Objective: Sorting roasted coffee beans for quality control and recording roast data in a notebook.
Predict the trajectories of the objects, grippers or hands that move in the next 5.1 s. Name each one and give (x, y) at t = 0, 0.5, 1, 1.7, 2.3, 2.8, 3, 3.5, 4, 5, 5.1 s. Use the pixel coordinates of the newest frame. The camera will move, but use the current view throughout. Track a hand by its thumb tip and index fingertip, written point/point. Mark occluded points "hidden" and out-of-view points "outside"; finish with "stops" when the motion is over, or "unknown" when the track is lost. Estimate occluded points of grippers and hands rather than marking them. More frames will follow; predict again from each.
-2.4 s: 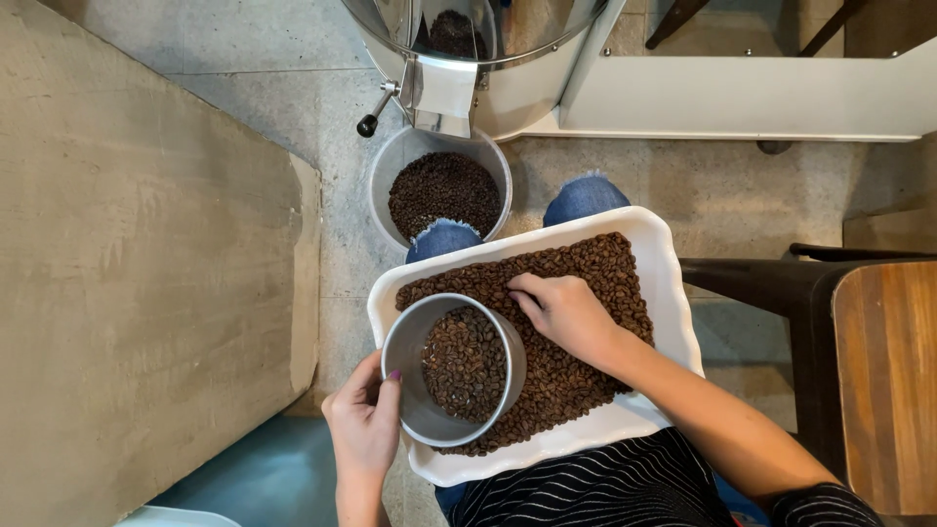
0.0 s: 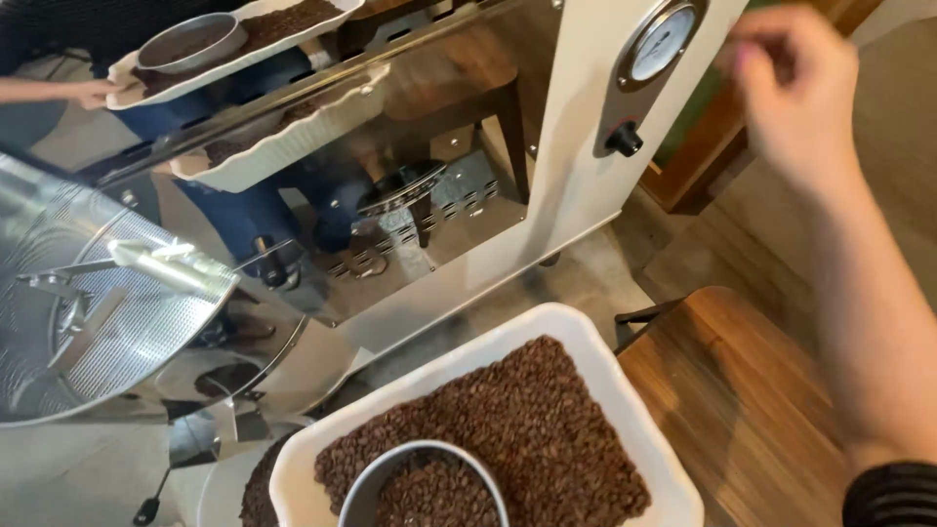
metal cup partly filled with beans: (425, 495) (425, 495) (425, 495) (425, 495) (425, 495) (425, 495) (425, 495) (425, 495) (425, 495) outside outside
hinged metal chute flap: (193, 436) (193, 436) (193, 436) (193, 436) (245, 363) (262, 354) (264, 353) (276, 371) stops

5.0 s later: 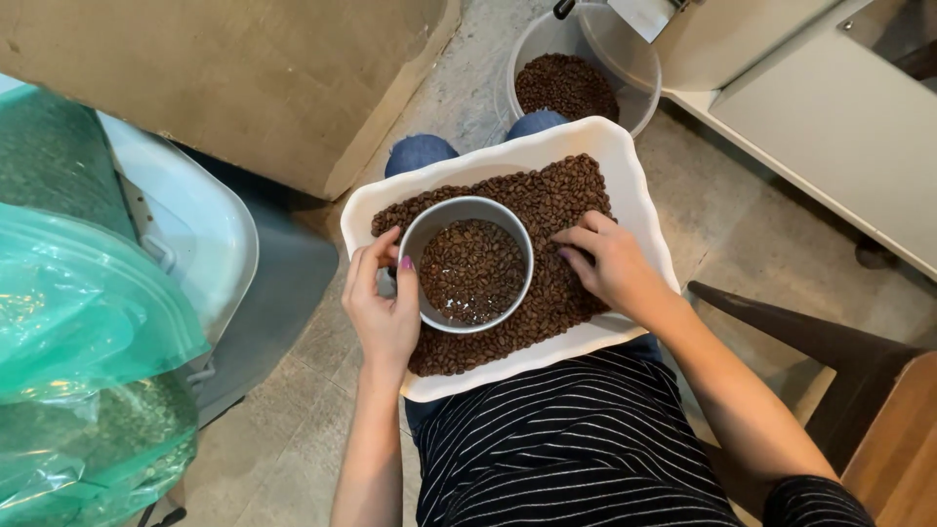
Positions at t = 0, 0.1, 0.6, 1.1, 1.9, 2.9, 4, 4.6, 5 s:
metal cup partly filled with beans: (466, 265) (464, 264) (469, 267) (552, 205) (602, 153) (427, 242) stops
left hand: (400, 261)/(396, 231) (401, 260)/(394, 232) (410, 267)/(407, 230) (432, 224)/(427, 174) (481, 236)/(493, 228) (444, 312)/(457, 305) (451, 315)/(463, 311) stops
right hand: (566, 246)/(554, 240) (564, 247)/(555, 241) (547, 236)/(545, 241) (618, 184)/(604, 174) (678, 142)/(659, 147) (517, 227)/(497, 219) (512, 277)/(517, 276) (536, 269)/(534, 269) (525, 309)/(515, 298)

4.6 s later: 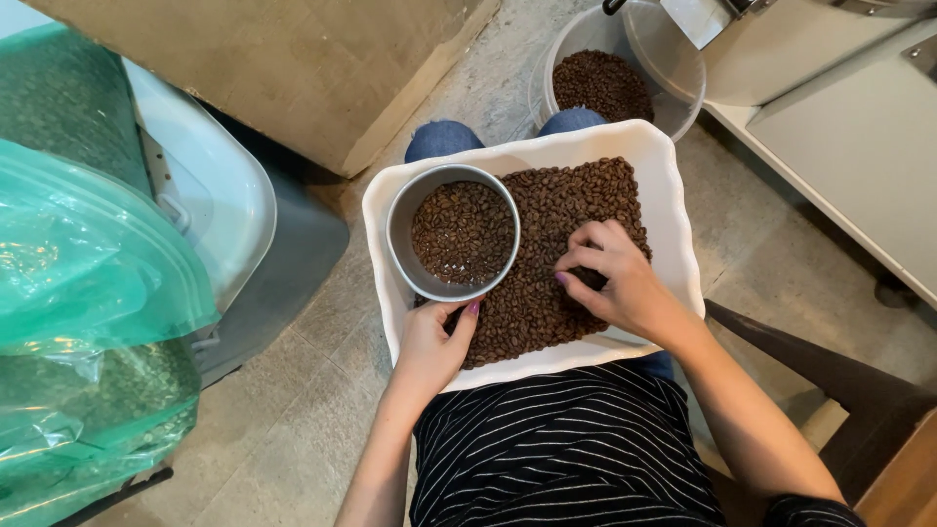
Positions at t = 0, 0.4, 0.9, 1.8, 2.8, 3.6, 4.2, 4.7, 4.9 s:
metal cup partly filled with beans: (452, 233) (455, 229) (448, 235) (405, 263) (456, 233) (446, 235) stops
left hand: (471, 307)/(484, 297) (469, 311)/(482, 301) (464, 311)/(477, 303) (419, 340)/(425, 356) (546, 314)/(515, 261) (534, 298)/(529, 259) stops
right hand: (561, 272)/(559, 271) (543, 311)/(534, 299) (522, 284)/(519, 279) (435, 308)/(432, 304) (583, 279)/(555, 251) (576, 208)/(563, 202) (556, 221)/(557, 219) (574, 207)/(560, 214) (550, 211)/(535, 208)

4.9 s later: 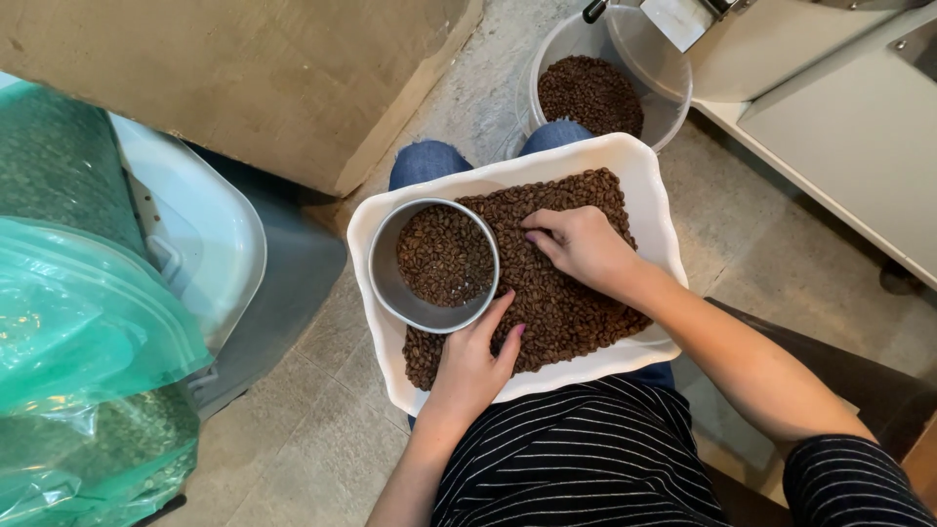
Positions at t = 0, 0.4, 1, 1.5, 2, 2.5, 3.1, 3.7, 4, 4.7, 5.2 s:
white tray of coffee beans: (517, 272) (517, 272) (517, 272) (522, 289) (553, 220) (513, 228) outside outside stops
black pen: hidden hidden hidden hidden (97, 186) (97, 186) (97, 186) (99, 174) (146, 173) (129, 119) (156, 109)
small spiral notebook: hidden hidden hidden hidden (81, 189) (81, 189) (81, 189) (85, 184) (95, 187) (71, 210) (52, 204)
left hand: (520, 319)/(515, 282) (523, 324)/(515, 286) (379, 339)/(339, 315) (388, 325)/(401, 299) (372, 268)/(374, 218) (310, 284)/(334, 273) (147, 87)/(158, 84) (96, 224)/(65, 198) (121, 231)/(89, 201) (114, 220)/(56, 211) (95, 217)/(43, 192)
right hand: (539, 231)/(524, 228) (535, 231)/(535, 223) (429, 312)/(391, 286) (631, 227)/(627, 199) (674, 182)/(684, 124) (639, 191)/(622, 102) outside (107, 203)/(116, 194) (143, 213)/(169, 197) (17, 107)/(65, 143) (58, 122)/(111, 144)

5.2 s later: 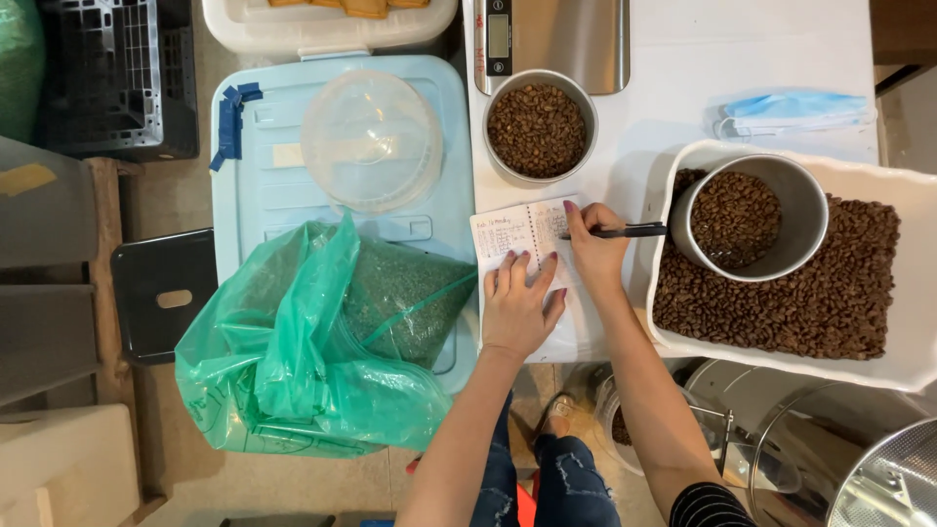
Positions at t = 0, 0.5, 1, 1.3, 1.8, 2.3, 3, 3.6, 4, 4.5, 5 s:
black pen: (615, 231) (614, 235) (612, 237) (604, 241) (594, 241) (590, 241) (608, 240) (602, 248) (592, 249) (601, 246) (609, 253)
left hand: (563, 289)/(553, 256) (562, 288)/(554, 254) (562, 290)/(551, 251) (562, 293)/(550, 253) (559, 290)/(548, 252) (558, 290)/(547, 252) (558, 299)/(546, 260) (555, 315)/(533, 292) (554, 312)/(533, 289) (559, 308)/(535, 281) (564, 297)/(549, 259)
right hand: (567, 201)/(582, 235) (572, 202)/(583, 237) (578, 204)/(581, 238) (567, 209)/(576, 244) (556, 213)/(568, 246) (556, 210)/(568, 245) (573, 210)/(574, 238) (575, 227)/(562, 246) (576, 225)/(553, 251) (576, 227)/(558, 241) (601, 221)/(573, 244)

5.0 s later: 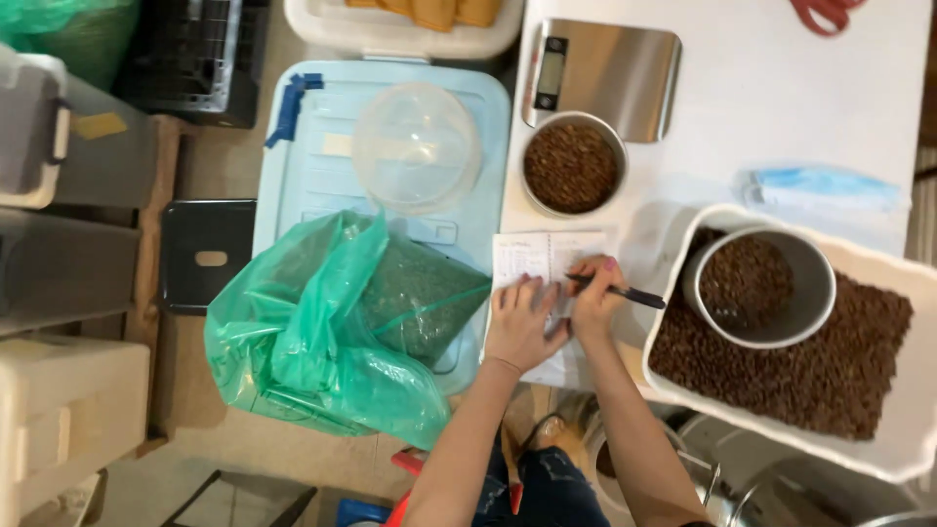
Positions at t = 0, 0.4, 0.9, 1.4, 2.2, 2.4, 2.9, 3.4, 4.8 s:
right hand: (613, 258)/(583, 275) (587, 242)/(586, 275) (577, 244)/(584, 276) (585, 243)/(589, 278) (599, 246)/(597, 277) (603, 245)/(602, 280) (597, 244)/(600, 276) (600, 247)/(602, 278) (611, 247)/(607, 280)

